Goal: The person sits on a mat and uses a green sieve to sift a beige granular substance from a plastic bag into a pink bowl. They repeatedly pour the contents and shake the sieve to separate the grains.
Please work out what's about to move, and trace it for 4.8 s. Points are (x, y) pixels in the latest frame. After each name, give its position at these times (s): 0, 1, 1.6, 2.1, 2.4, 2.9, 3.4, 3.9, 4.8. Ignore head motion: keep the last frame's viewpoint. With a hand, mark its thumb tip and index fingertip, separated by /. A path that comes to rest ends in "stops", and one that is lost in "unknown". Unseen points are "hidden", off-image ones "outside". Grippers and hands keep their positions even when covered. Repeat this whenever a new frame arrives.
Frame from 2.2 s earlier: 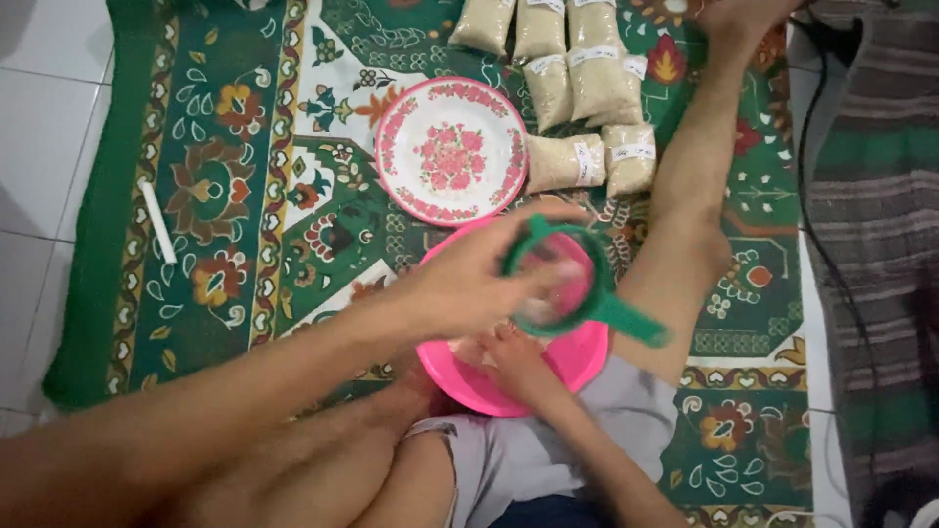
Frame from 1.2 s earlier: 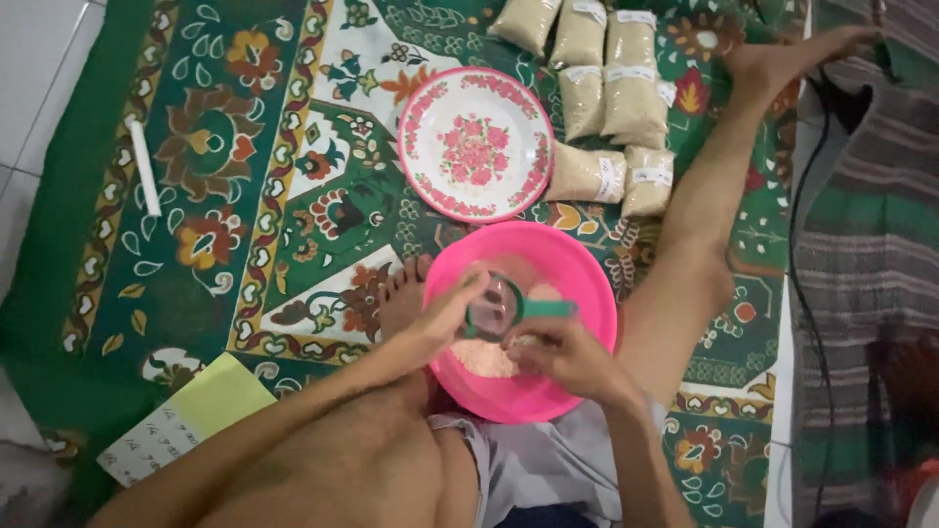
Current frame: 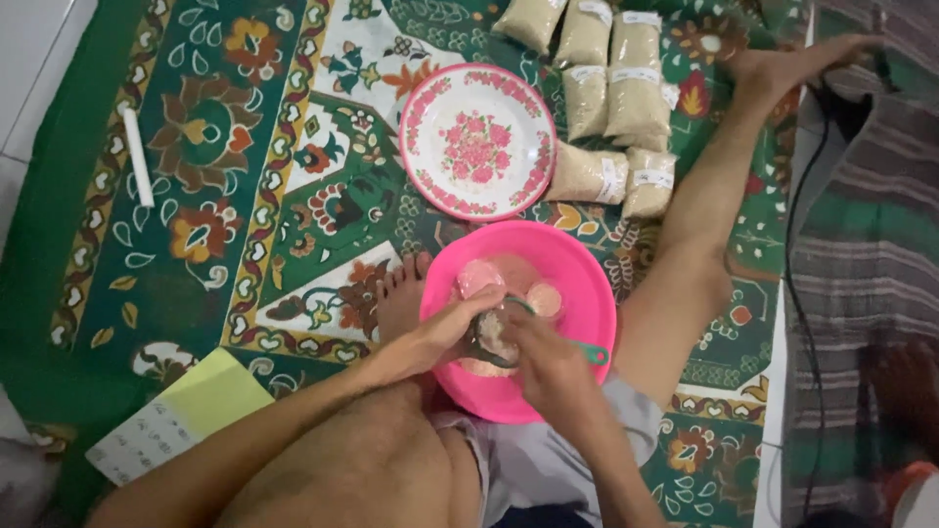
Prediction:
green sieve: (502, 331) (495, 336) (498, 331) (495, 314) (490, 306) (506, 320) (578, 386) (575, 431) (572, 432)
left hand: (496, 294)/(518, 297) (490, 299)/(506, 295) (481, 294)/(505, 298) (473, 282)/(487, 269) (465, 274)/(480, 262) (486, 280)/(506, 279) (522, 432)/(618, 392) (498, 452)/(560, 394) (501, 433)/(586, 390)
right hand: (524, 358)/(504, 335) (518, 346)/(503, 319) (534, 366)/(516, 338) (547, 392)/(528, 362) (560, 388)/(542, 371) (536, 347)/(561, 304) (607, 440)/(631, 381) (603, 486)/(629, 420) (601, 483)/(620, 419)

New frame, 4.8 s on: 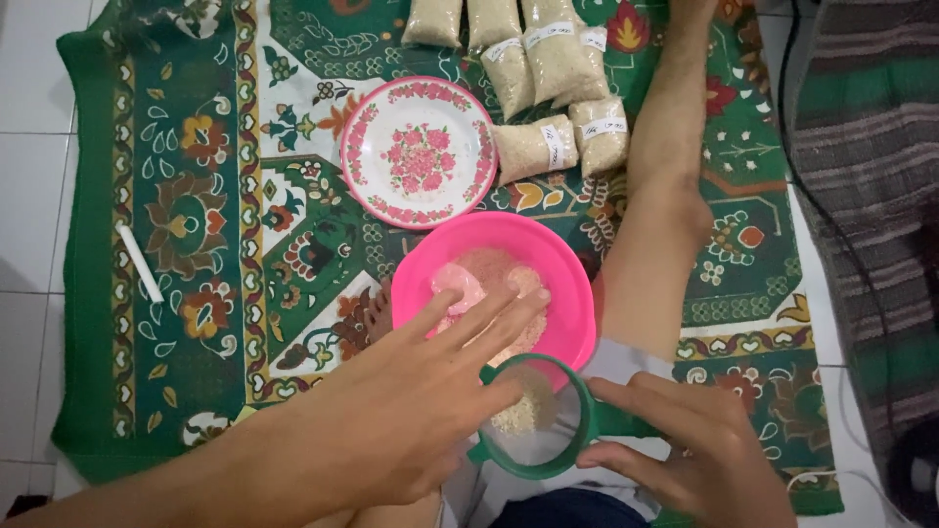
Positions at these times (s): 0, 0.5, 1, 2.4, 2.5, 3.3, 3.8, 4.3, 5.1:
green sieve: (541, 415) (540, 423) (540, 428) (553, 435) (555, 436) (546, 449) (548, 444) (555, 443) (559, 443)
left hand: (453, 429)/(522, 373) (448, 442)/(495, 410) (452, 439)/(522, 393) (449, 477)/(529, 410) (447, 481)/(528, 428) (443, 477)/(524, 425) (480, 517)/(516, 437) (512, 465)/(533, 438) (502, 481)/(532, 476)
right hand: (579, 462)/(589, 393) (578, 471)/(584, 400) (580, 478)/(583, 400) (604, 484)/(605, 405) (605, 488)/(607, 408) (598, 501)/(604, 413) (593, 494)/(596, 410) (589, 493)/(596, 409) (588, 486)/(587, 408)

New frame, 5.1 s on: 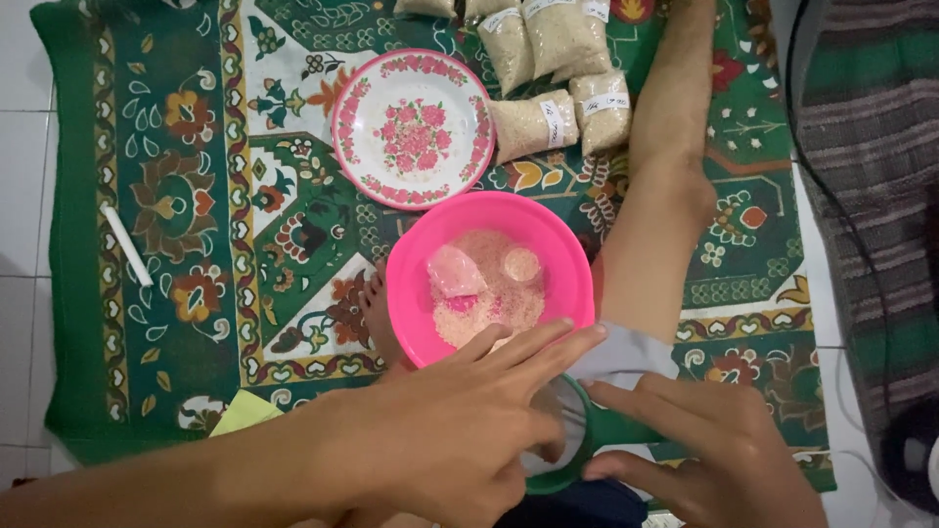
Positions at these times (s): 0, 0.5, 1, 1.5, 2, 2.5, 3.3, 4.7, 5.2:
green sieve: (562, 431) (564, 432) (564, 436) (563, 438) (561, 437) (556, 419) (600, 361) (585, 395) (583, 396)
left hand: (503, 471)/(534, 464) (488, 476)/(509, 486) (492, 492)/(520, 459) (494, 503)/(525, 460) (481, 506)/(522, 480) (470, 460)/(512, 429) (415, 129)/(421, 125) (487, 430)/(567, 366) (502, 466)/(613, 384)
right hand: (591, 475)/(591, 396) (593, 476)/(593, 397) (596, 480)/(597, 398) (593, 484)/(591, 402) (594, 482)/(603, 409) (599, 465)/(600, 385) (635, 410)/(650, 349) (627, 453)/(639, 362) (626, 456)/(637, 367)

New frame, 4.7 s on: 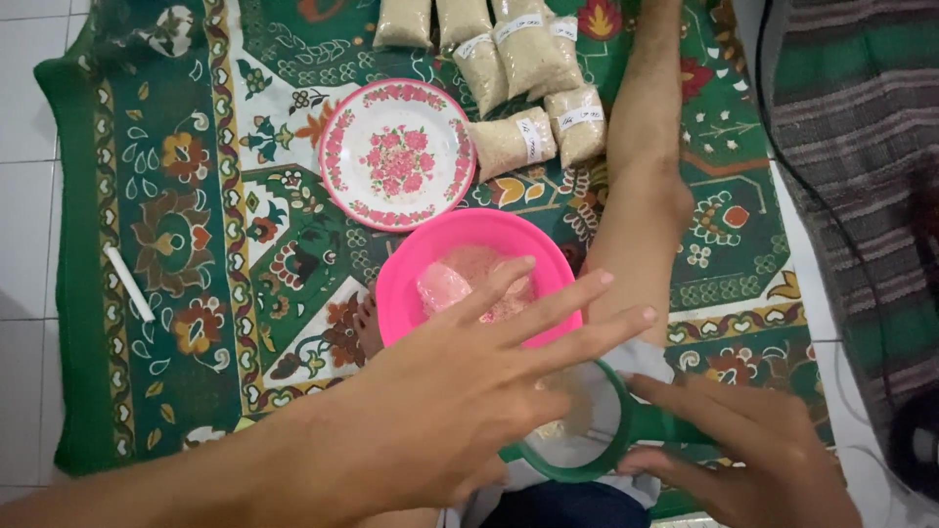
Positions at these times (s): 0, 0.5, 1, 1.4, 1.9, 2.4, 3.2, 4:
green sieve: (580, 418) (577, 419) (574, 418) (572, 418) (568, 419) (564, 422) (542, 431) (613, 337)
left hand: (481, 459)/(556, 391) (498, 495)/(600, 407) (484, 472)/(555, 377) (478, 451)/(533, 383) (462, 468)/(560, 367) (507, 426)/(543, 388) (499, 437)/(515, 420) (415, 148)/(418, 142)
right hand: (625, 475)/(630, 382) (624, 479)/(628, 387) (622, 472)/(624, 388) (622, 473)/(627, 388) (617, 470)/(622, 388) (615, 470)/(623, 398) (589, 473)/(590, 400) (644, 382)/(663, 336)

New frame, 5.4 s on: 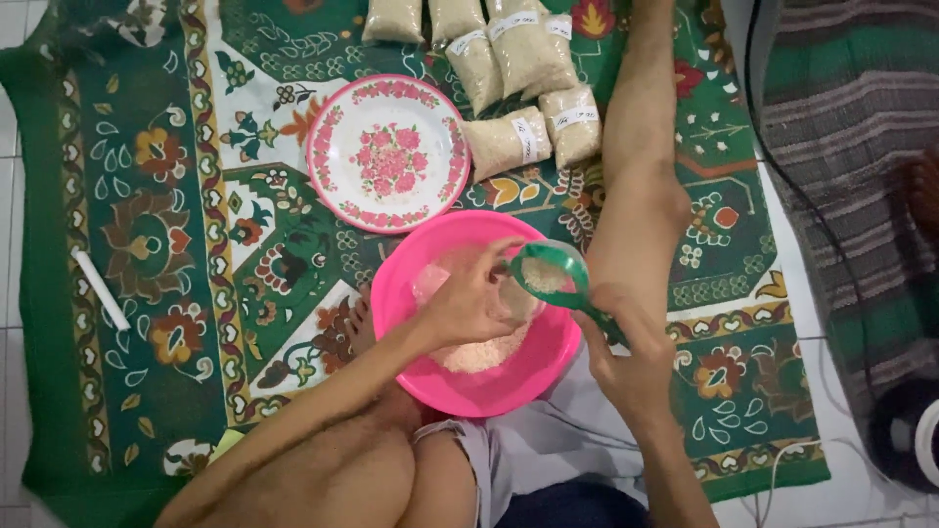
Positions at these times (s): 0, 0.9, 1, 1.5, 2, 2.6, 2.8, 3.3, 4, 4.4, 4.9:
green sieve: (558, 279) (587, 290) (554, 319) (465, 332) stops
small clear plastic cup: (516, 290) (491, 283) (477, 275) (468, 274) (490, 295) (487, 326) (482, 323) (532, 301) (535, 298) (521, 298) (497, 298)
small clear plastic bag: (431, 283) (431, 283) (431, 283) (431, 283) (431, 283) (431, 283) (431, 283) (431, 283) (463, 269) (478, 276) (474, 283)
left hand: (519, 328)/(523, 238) (500, 309)/(488, 230) (487, 301)/(475, 235) (494, 300)/(460, 221) (512, 331)/(487, 248) (513, 379)/(511, 282) (501, 395)/(507, 277) (425, 283)/(455, 262) (456, 271)/(456, 256) (480, 273)/(472, 270) (483, 274)/(484, 266)
right hand: (572, 297)/(586, 293) (613, 334)/(626, 317) (598, 346)/(602, 329) (517, 305)/(509, 286) (539, 299)/(525, 279) (545, 328)/(517, 302) (543, 326)/(515, 303) (578, 304)/(556, 283) (574, 303)/(555, 283) (554, 304)/(544, 284) (520, 307)/(519, 286)

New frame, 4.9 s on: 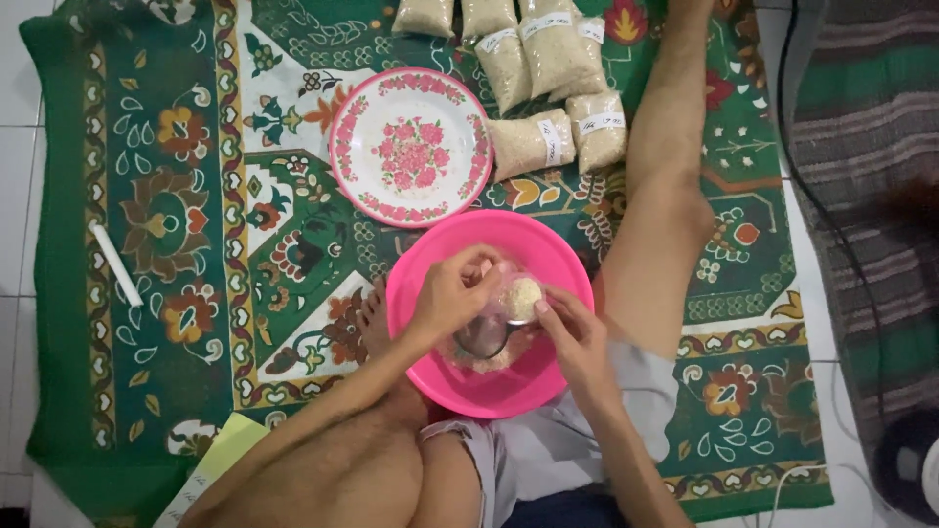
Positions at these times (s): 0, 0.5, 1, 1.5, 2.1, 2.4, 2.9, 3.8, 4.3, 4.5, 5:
green sieve: (483, 331) (483, 331) (483, 331) (483, 331) (483, 331) (483, 331) (483, 331) (483, 331) (493, 342) (490, 313) (467, 332)
small clear plastic cup: (522, 299) (520, 305) (517, 303) (523, 297) (509, 278) (520, 287) (513, 284) hidden hidden hidden hidden
small clear plastic bag: (503, 283) (510, 289) (512, 293) (513, 293) (500, 281) (498, 281) (475, 278) (477, 261) stops
left hand: (501, 273)/(502, 265) (513, 295)/(521, 279) (511, 286)/(523, 272) (510, 280)/(521, 266) (503, 265)/(502, 256) (494, 258)/(491, 251) (469, 259)/(473, 250) (451, 255)/(454, 239) (487, 293)/(475, 239) (500, 349)/(494, 281) (459, 357)/(482, 307)
right hand: (536, 308)/(536, 287) (525, 317)/(528, 274) (521, 302)/(522, 278) (506, 307)/(519, 276) (494, 288)/(522, 260) (520, 289)/(523, 248) (509, 296)/(508, 277) (509, 278)/(515, 273) (519, 344)/(517, 330) (515, 325)/(511, 303) (527, 315)/(516, 301)

